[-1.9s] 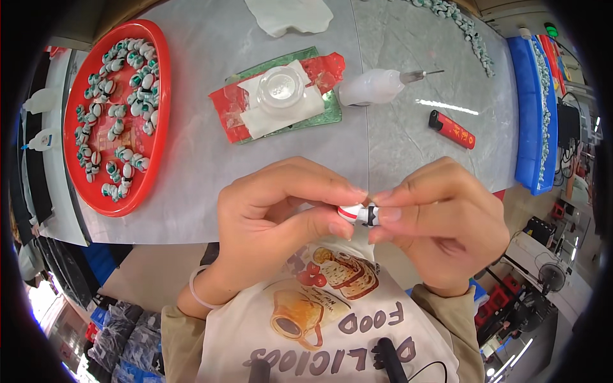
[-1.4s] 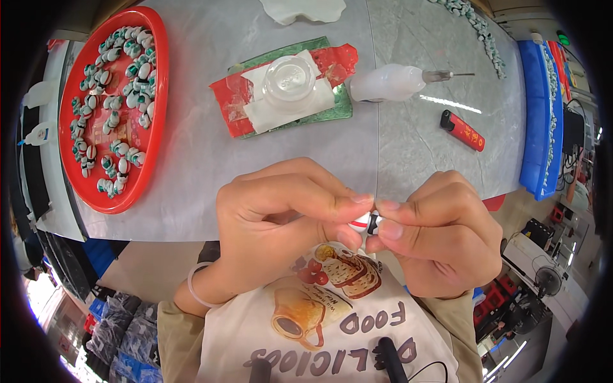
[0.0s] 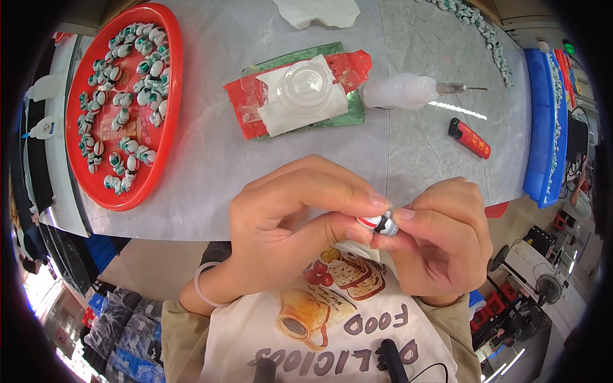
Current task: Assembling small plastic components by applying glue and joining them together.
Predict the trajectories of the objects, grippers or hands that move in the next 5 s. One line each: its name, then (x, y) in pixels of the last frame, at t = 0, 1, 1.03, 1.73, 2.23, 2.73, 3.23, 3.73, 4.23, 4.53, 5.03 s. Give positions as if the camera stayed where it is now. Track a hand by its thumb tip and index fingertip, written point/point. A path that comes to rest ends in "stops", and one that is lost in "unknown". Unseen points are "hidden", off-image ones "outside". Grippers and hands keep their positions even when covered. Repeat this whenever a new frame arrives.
white toy head with red stripe: (370, 220) (116, 100) (125, 96) hidden hidden hidden hidden hidden hidden hidden hidden
small toy body with black collar: (388, 226) (121, 109) (129, 105) hidden hidden hidden hidden hidden hidden hidden hidden
white toy head with red stripe: hidden hidden hidden hidden hidden hidden (335, 195) (358, 199) stops
translucent glue bottle with needle tip: (402, 92) (402, 92) (402, 92) (402, 92) (402, 92) (398, 95) (504, 177) (502, 244) (467, 270) (445, 291) (442, 289)
left hand: (362, 230)/(372, 203) (147, 124)/(143, 88) (145, 116)/(142, 83) (109, 12)/(117, 5) outside unknown
right hand: (369, 239)/(408, 215) (394, 276)/(429, 207) (395, 275)/(428, 204) (433, 203)/(442, 173) (457, 167)/(461, 165) (399, 128)/(414, 86) (482, 207)/(484, 139) (457, 290)/(494, 192) (408, 329)/(482, 241) (391, 329)/(467, 273) (388, 328)/(465, 276)

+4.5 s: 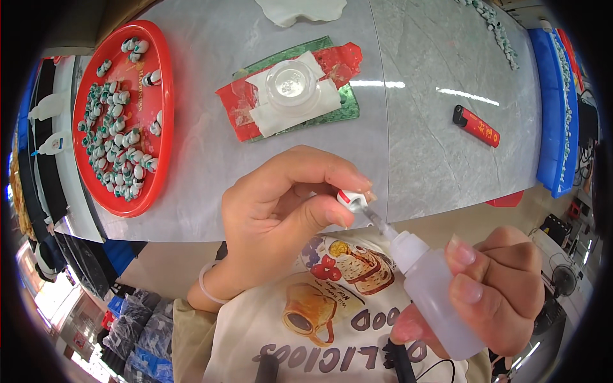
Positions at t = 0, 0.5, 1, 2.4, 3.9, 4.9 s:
small toy body with black collar: hidden hidden hidden hidden (490, 15) (393, 210)
translucent glue bottle with needle tip: (439, 297) (436, 294) (430, 296) (514, 246) (414, 77) (414, 77)
left hand: (362, 218)/(346, 177) (365, 216)/(344, 176) (363, 216)/(343, 176) (361, 211)/(342, 169) (345, 212)/(351, 174) (354, 221)/(348, 173)
right hand: (390, 330)/(461, 280) (387, 329)/(460, 282) (382, 329)/(453, 291) (489, 287)/(540, 211) (496, 26)/(491, 6) (389, 228)/(424, 204)

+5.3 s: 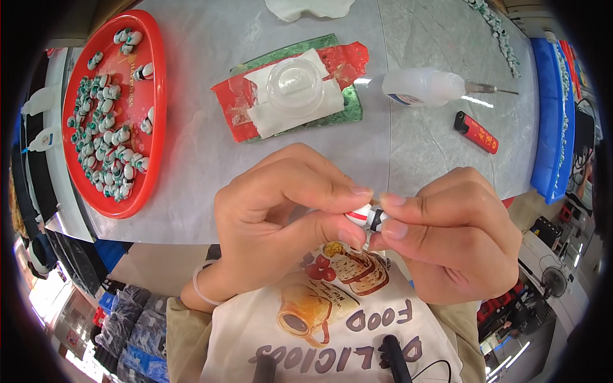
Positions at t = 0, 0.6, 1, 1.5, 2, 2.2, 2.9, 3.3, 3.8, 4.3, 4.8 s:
white toy head with red stripe: (359, 214) (360, 219) (361, 219) (366, 206) (373, 224) (367, 216) (357, 214) (356, 213) (122, 128) hidden hidden
small toy body with black collar: (378, 220) (376, 220) (376, 219) (379, 220) (372, 246) (362, 238) (351, 232) (350, 230) (124, 141) hidden hidden
pile of white and green figurines: (103, 134) (103, 134) (103, 134) (103, 134) (103, 134) (103, 134) (103, 134) (103, 134) (103, 134) (105, 115) (106, 126)
left hand: (360, 235)/(355, 202) (370, 241)/(352, 214) (363, 227)/(355, 212) (371, 248)/(362, 193) (369, 281)/(385, 205) (370, 265)/(382, 199) (362, 263)/(370, 198) (359, 255)/(369, 194) (123, 149)/(122, 116) (121, 106)/(93, 75) (80, 100)/(90, 62)
right hand: (377, 226)/(407, 230) (365, 233)/(401, 227) (368, 230)/(400, 228) (356, 242)/(404, 215) (360, 280)/(408, 220) (367, 289)/(406, 222) (374, 261)/(408, 215) (372, 250)/(407, 209) (387, 217)/(408, 210) (388, 204)/(405, 205) (385, 213)/(404, 208)

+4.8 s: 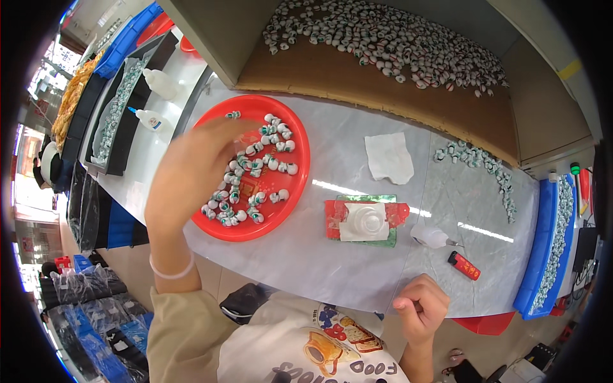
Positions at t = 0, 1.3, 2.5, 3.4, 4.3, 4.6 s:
translucent glue bottle with needle tip: (430, 236) (433, 262) (426, 304) (407, 329) (404, 321) (402, 321)
left hand: (236, 144)/(254, 125) (367, 290)/(373, 270) (362, 284)/(372, 271) (369, 289)/(378, 276) (377, 286)/(373, 272) (380, 286)/(375, 271)
right hand: (389, 300)/(401, 301) (433, 264)/(447, 242) (401, 342)/(439, 295) (369, 361)/(418, 321) (396, 327)/(411, 321) (386, 333)/(405, 328)

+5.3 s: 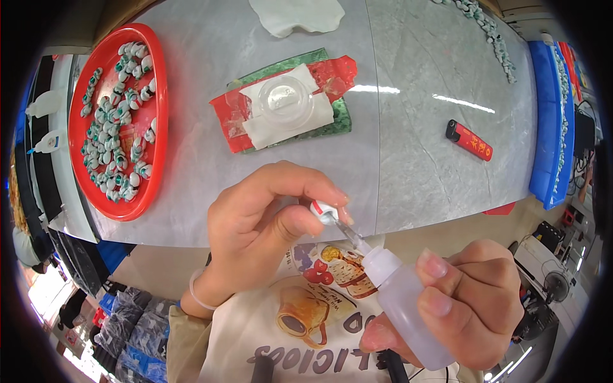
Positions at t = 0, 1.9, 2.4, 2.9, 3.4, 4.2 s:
white toy head with red stripe: (324, 212) (319, 209) (319, 217) (325, 228) (325, 228) (317, 192)
small toy body with black collar: hidden (529, 87) (346, 221) (341, 229) (339, 228) (330, 196)
translucent glue bottle with needle tip: (409, 306) (390, 81) stops
left hand: (321, 229)/(329, 193) (313, 226)/(321, 188) (322, 240)/(310, 190) (326, 236)/(320, 217) (323, 232)/(321, 218) (325, 209)/(321, 180)
right hand: (360, 340)/(426, 296) (528, 95)/(531, 72) (357, 232)/(377, 222) (353, 237)/(365, 233) (344, 236)/(363, 233) (347, 211)/(341, 211)

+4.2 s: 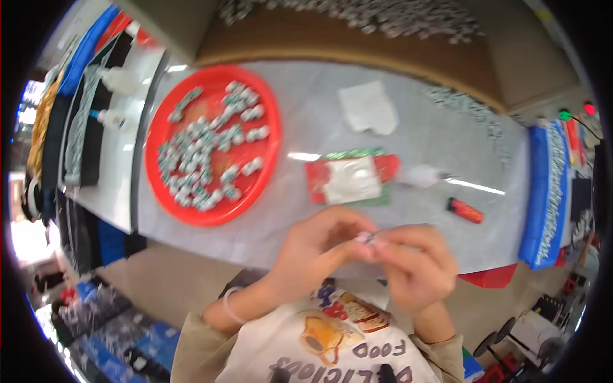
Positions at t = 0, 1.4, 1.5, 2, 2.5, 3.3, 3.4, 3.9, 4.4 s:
white toy head with green visor: hidden hidden hidden hidden hidden outside outside (347, 239) (382, 247)
translucent glue bottle with needle tip: (420, 175) (420, 175) (420, 175) (420, 175) (420, 175) (420, 175) (420, 175) (420, 175) (453, 226)
left hand: (367, 248)/(366, 231) (210, 145)/(220, 116) (199, 135)/(209, 115) outside outside outside outside (344, 253)/(351, 241) (383, 256)/(389, 236)
right hand: (380, 252)/(381, 248) (377, 254)/(376, 247) (378, 255)/(378, 248) (379, 253)/(377, 245) (377, 256)/(373, 246) (385, 247)/(382, 238) (389, 247)/(386, 239) (418, 200)/(437, 165) (450, 228)/(455, 199)

